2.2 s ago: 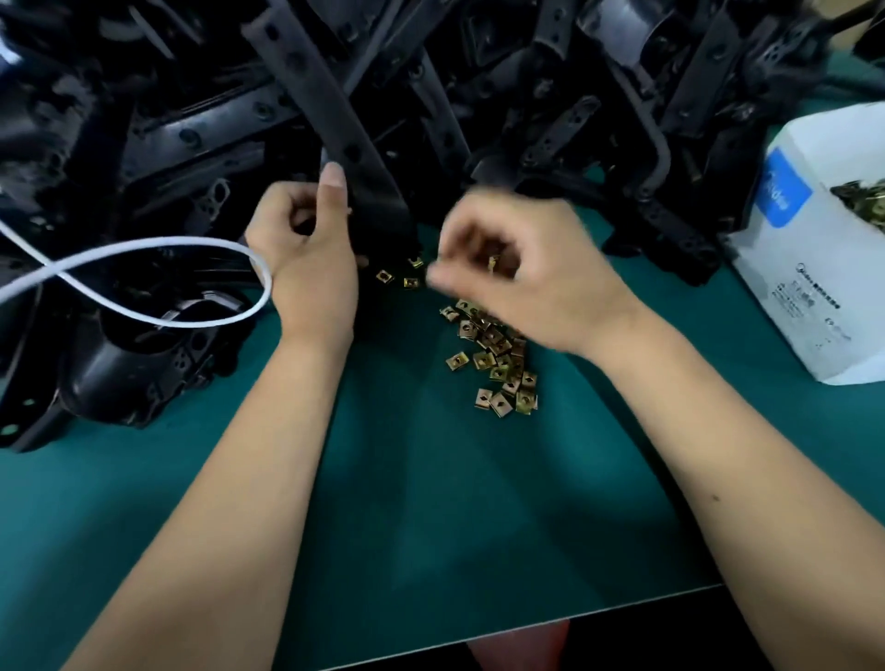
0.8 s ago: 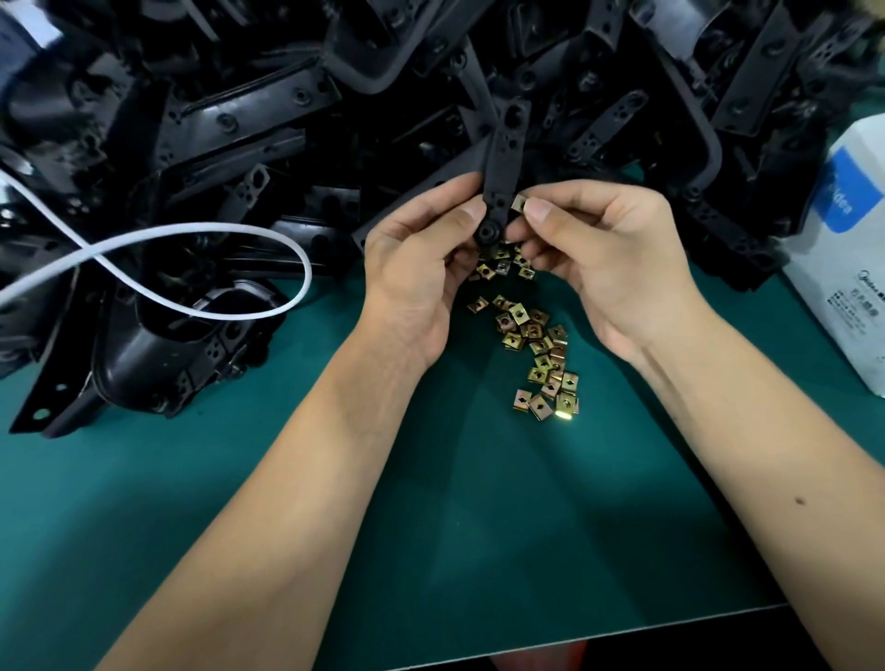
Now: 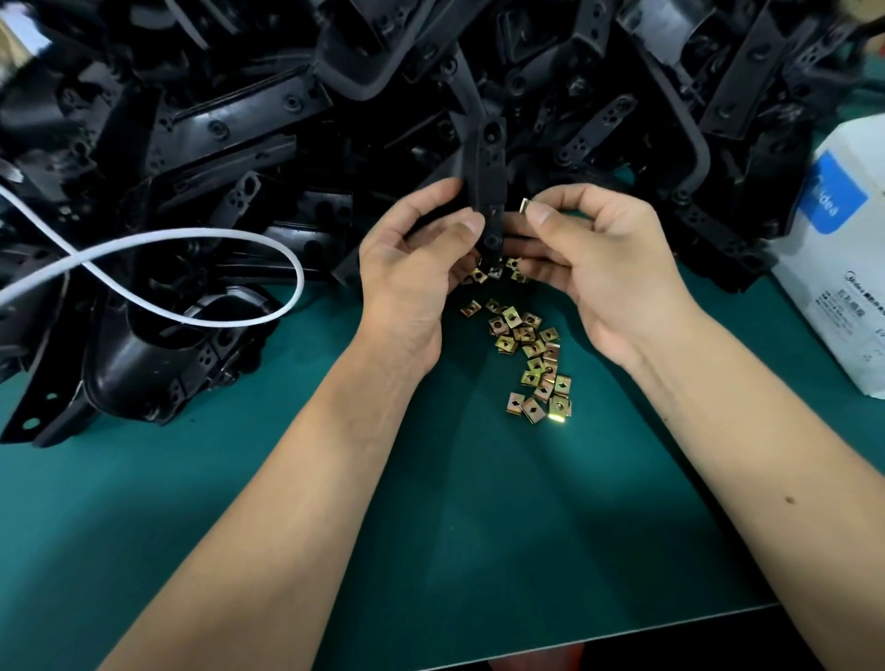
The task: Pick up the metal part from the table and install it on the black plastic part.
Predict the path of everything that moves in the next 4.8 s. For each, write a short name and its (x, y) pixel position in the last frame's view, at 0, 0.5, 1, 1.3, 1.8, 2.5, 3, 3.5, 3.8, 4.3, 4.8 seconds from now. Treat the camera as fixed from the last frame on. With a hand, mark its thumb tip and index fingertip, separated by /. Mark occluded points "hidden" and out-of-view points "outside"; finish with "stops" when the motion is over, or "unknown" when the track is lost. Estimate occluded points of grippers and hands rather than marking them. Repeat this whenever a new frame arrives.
black plastic bracket: (470, 166) (478, 169) (492, 177) (460, 171) (486, 210) (493, 226) (499, 230) (489, 221) (493, 231) (517, 195) hidden
brass clip nut: (526, 206) (513, 219) (503, 229) (479, 223) (486, 232) (489, 251) (495, 262) (482, 262) (478, 261) (492, 224) outside
brass clip nut: hidden hidden hidden hidden (532, 228) (529, 225) (530, 231) (522, 238) (525, 253) (548, 225) outside
left hand: (473, 226)/(460, 195) (479, 232)/(468, 196) (497, 242)/(483, 200) (467, 231)/(449, 188) (458, 232)/(482, 206) (493, 258)/(493, 218) (499, 274)/(506, 231) (484, 273)/(495, 230) (478, 271)/(479, 243) (481, 234)/(491, 200) outside
right hand: (531, 213)/(528, 209) (521, 224)/(511, 225) (510, 229)/(511, 236) (495, 257)/(508, 270) (536, 232)/(536, 232) (534, 233)/(541, 224) (533, 234)/(569, 207) (520, 258)/(513, 215) (515, 268)/(522, 240) (541, 239)/(560, 218) outside

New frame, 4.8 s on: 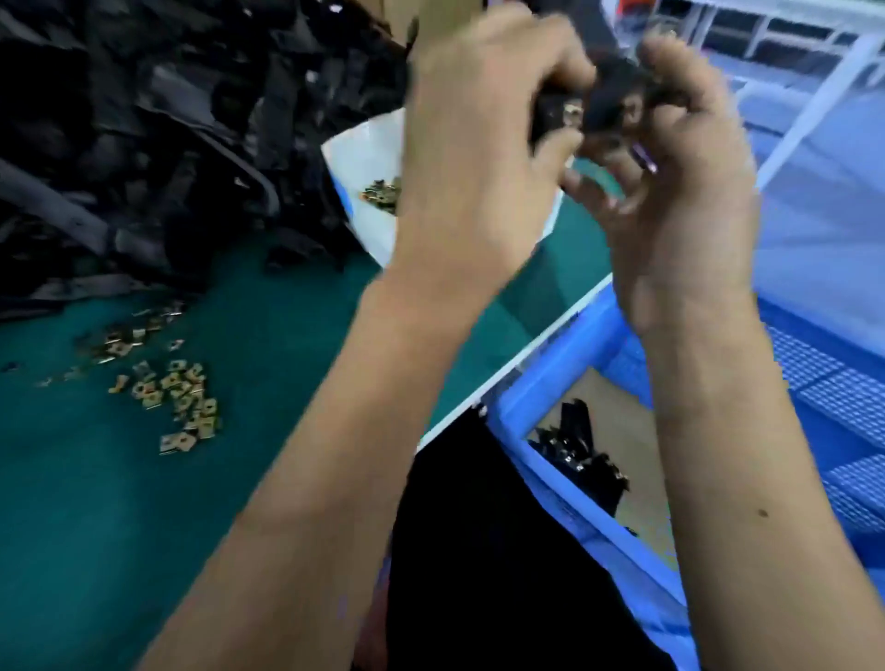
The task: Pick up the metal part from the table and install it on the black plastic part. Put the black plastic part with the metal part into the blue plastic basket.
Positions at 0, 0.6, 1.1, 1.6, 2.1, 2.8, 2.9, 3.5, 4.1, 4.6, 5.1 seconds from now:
black plastic bracket: (597, 76) (617, 474) (635, 485) hidden hidden hidden hidden hidden hidden hidden hidden
black plastic bracket: (149, 235) (149, 235) (149, 235) (149, 235) (147, 238) (121, 214) (68, 201) outside outside (20, 373) (22, 371)
brass clip nut: hidden hidden hidden hidden hidden hidden hidden hidden (93, 336) (70, 305) (70, 324)
left hand: (569, 136)/(562, 93) (615, 492)/(604, 455) (668, 211)/(697, 197) (126, 299)/(134, 280) (58, 329)/(64, 314) (32, 331)/(36, 314) (22, 315)/(3, 293) (3, 338)/outside outside (41, 352)/(35, 318) (42, 349)/(42, 318)
right hand: (626, 133)/(622, 73) (629, 476)/(627, 475) (698, 220)/(689, 208) (206, 256)/(168, 220) (174, 280)/(163, 250) (120, 187)/(133, 193) (84, 178)/(86, 182) (87, 361)/(92, 330) (97, 337)/(99, 328) (84, 304)/(67, 305) (79, 324)/(80, 321)

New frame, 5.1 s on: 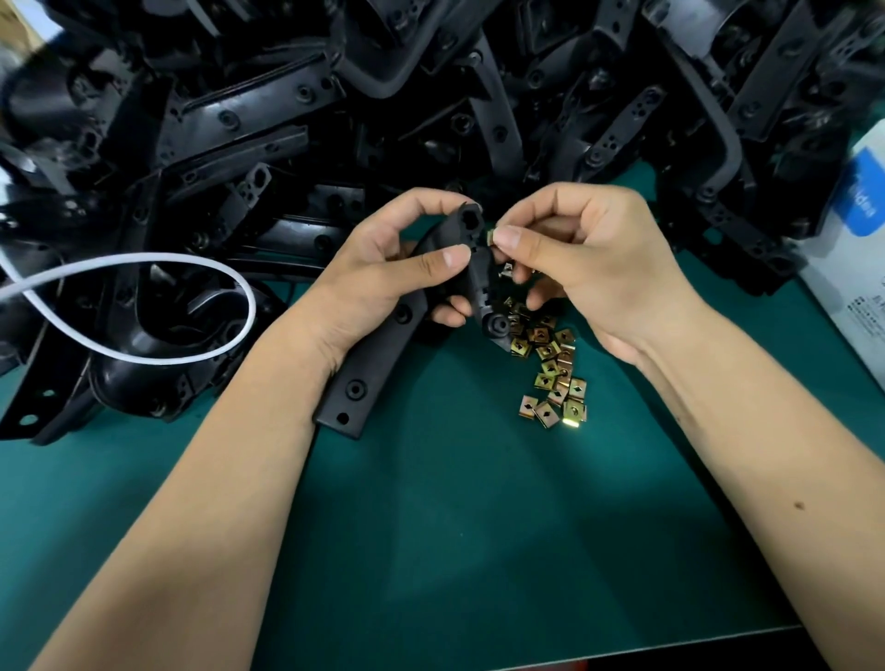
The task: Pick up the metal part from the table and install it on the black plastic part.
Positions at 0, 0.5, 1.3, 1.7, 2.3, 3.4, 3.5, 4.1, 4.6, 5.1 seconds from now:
black plastic bracket: (429, 263) (437, 274) (426, 270) (402, 254) (401, 257) (421, 269) (422, 269) (425, 274) (423, 272) (421, 267)
brass clip nut: (491, 237) (487, 261) (481, 241) (435, 207) (438, 218) (475, 248) (470, 251) (469, 263) (467, 261) (468, 253)
brass clip nut: hidden hidden hidden (510, 325) (508, 321) (480, 246) (480, 255) (501, 283) (501, 287) (489, 259)
left hand: (467, 254)/(473, 220) (477, 275)/(487, 237) (466, 255)/(460, 239) (446, 259)/(445, 209) (436, 230)/(448, 213) (484, 269)/(474, 241) (488, 274)/(474, 226) (489, 294)/(485, 256) (485, 290)/(479, 255) (495, 289)/(477, 249)
right hand: (498, 240)/(501, 238) (495, 264)/(517, 238) (510, 239)/(515, 261) (506, 334)/(507, 318) (505, 325)/(505, 315) (487, 240)/(485, 241) (486, 249)/(484, 247) (509, 288)/(510, 284) (511, 291)/(504, 267) (500, 257)/(504, 224)

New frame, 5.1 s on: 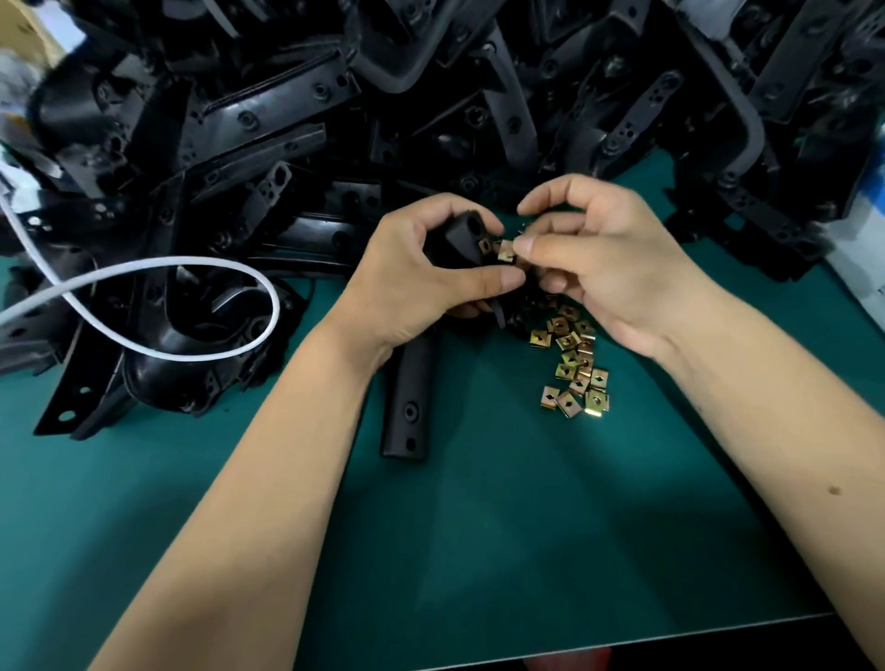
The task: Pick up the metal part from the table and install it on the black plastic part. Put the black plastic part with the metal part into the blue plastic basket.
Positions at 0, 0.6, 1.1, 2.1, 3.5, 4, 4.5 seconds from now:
black plastic bracket: (440, 260) (436, 258) (415, 259) (436, 264) (464, 277) outside outside
brass clip nut: (485, 245) (473, 245) (446, 239) (468, 246) (504, 231) outside hidden
brass clip nut: (506, 250) (496, 267) (489, 267) (491, 294) hidden hidden hidden
left hand: (513, 280)/(494, 241) (496, 290)/(474, 251) (472, 275)/(450, 222) (487, 282)/(465, 242) (472, 225)/(467, 212) outside outside
right hand: (517, 248)/(521, 215) (510, 264)/(511, 222) (499, 271)/(497, 224) (494, 294)/(494, 247) (493, 249)/(494, 232) outside outside

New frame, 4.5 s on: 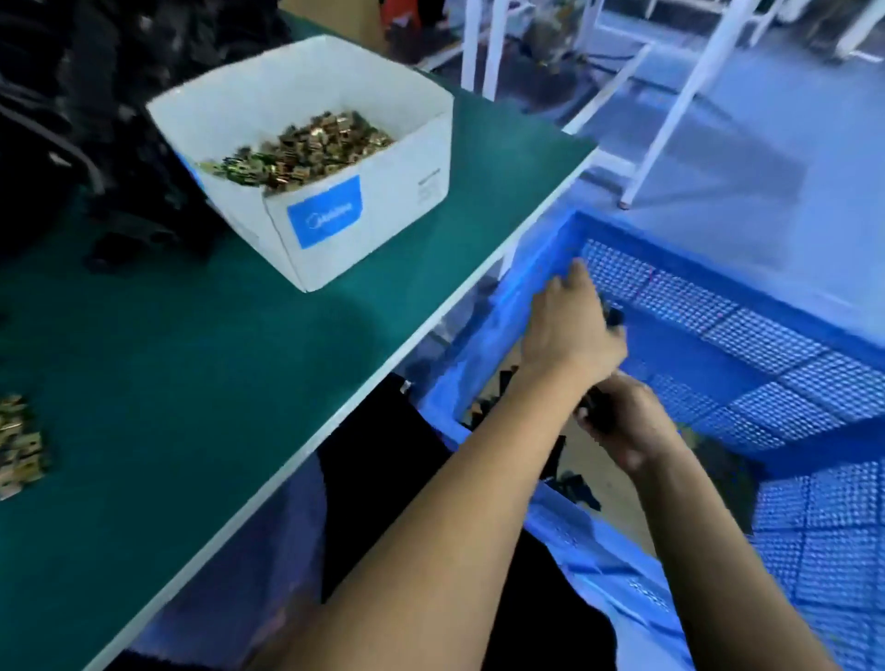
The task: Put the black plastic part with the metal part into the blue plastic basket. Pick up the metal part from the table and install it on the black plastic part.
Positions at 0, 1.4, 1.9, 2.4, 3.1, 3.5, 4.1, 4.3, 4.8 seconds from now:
left hand: (616, 323)/(578, 278) outside outside outside outside outside outside outside outside

